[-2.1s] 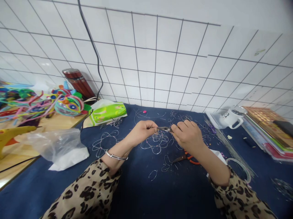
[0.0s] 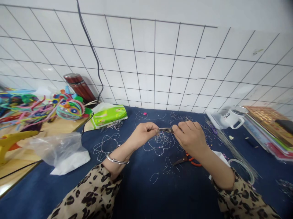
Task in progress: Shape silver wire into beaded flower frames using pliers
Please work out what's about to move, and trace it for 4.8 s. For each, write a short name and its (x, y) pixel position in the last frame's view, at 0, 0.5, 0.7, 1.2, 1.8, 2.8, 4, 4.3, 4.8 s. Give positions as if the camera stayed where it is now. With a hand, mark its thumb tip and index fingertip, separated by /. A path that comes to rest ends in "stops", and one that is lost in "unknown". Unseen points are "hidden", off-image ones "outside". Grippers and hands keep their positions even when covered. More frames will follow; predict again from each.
yellow-handled pliers: (170, 130) (171, 130) (171, 131) (176, 127) (171, 132) (171, 131) (172, 128) (173, 129) (177, 131)
right hand: (177, 131)/(175, 128) (175, 132)/(175, 128) (175, 132)/(175, 128) (176, 130)/(178, 126) (175, 133)/(174, 130) (171, 134)/(171, 131) (172, 132)/(171, 130) (173, 132)/(172, 130) (176, 135)/(175, 131)

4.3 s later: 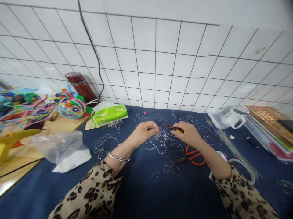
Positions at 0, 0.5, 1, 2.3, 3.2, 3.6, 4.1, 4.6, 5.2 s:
yellow-handled pliers: (174, 128) (178, 130) (176, 129) (175, 131) (179, 136) (186, 153) (191, 149) (185, 145) (185, 147)
silver wire flower frame: (159, 140) (159, 140) (161, 140) (163, 139) (166, 136) (173, 149) (177, 156) (176, 157) (177, 158)
left hand: (159, 130)/(159, 132) (159, 130)/(159, 132) (160, 130)/(159, 132) (159, 131)/(159, 133) (160, 130)/(162, 132) (168, 140)/(170, 140) (173, 145)/(173, 147) (173, 146)/(174, 146) (174, 148)/(176, 146)
right hand: (173, 132)/(173, 129) (177, 134)/(176, 130) (176, 133)/(175, 129) (175, 133)/(176, 131) (180, 140)/(180, 145) (188, 157)/(187, 162) (187, 154)/(188, 147) (182, 148)/(182, 146) (183, 149)/(183, 147)

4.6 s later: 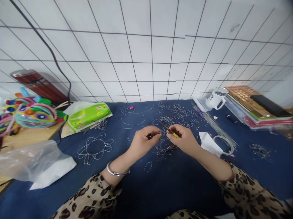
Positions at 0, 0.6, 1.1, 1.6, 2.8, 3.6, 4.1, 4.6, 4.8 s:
yellow-handled pliers: (171, 132) (172, 133) (172, 134) (172, 134) (172, 134) (172, 133) (164, 132) (161, 128) (160, 128)
silver wire flower frame: (164, 144) (166, 146) (167, 147) (166, 147) (166, 146) (165, 146) (162, 146) (159, 144) (158, 143)
left hand: (160, 135)/(161, 135) (162, 137)/(164, 134) (162, 137)/(165, 135) (162, 138)/(164, 137) (160, 137)/(163, 134) (159, 136)/(163, 135) (156, 136)/(160, 135) (153, 135)/(157, 131) (152, 135)/(155, 132)
right hand: (169, 135)/(169, 134) (170, 136)/(170, 134) (171, 137)/(170, 134) (171, 137)/(169, 133) (170, 136)/(169, 133) (169, 136)/(169, 133) (163, 136)/(162, 132) (161, 133)/(159, 130) (159, 132)/(158, 129)

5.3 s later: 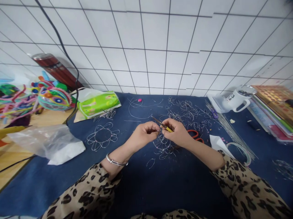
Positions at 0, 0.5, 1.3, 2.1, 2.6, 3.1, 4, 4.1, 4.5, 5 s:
yellow-handled pliers: (165, 127) (164, 128) (176, 131) (168, 146) (168, 147) (170, 144) (170, 141) (171, 140) stops
silver wire flower frame: (163, 142) (163, 144) (163, 139) (166, 131) (166, 131) (166, 131) (165, 133) (165, 133) (165, 138) (165, 141)
right hand: (164, 132)/(163, 128) (164, 133)/(162, 129) (174, 136)/(172, 137) (172, 142)/(165, 154) (171, 143)/(165, 153) (172, 142)/(169, 152) (172, 145)/(170, 151) (172, 144)/(171, 149) (171, 143)/(170, 148) (174, 140)/(171, 147)

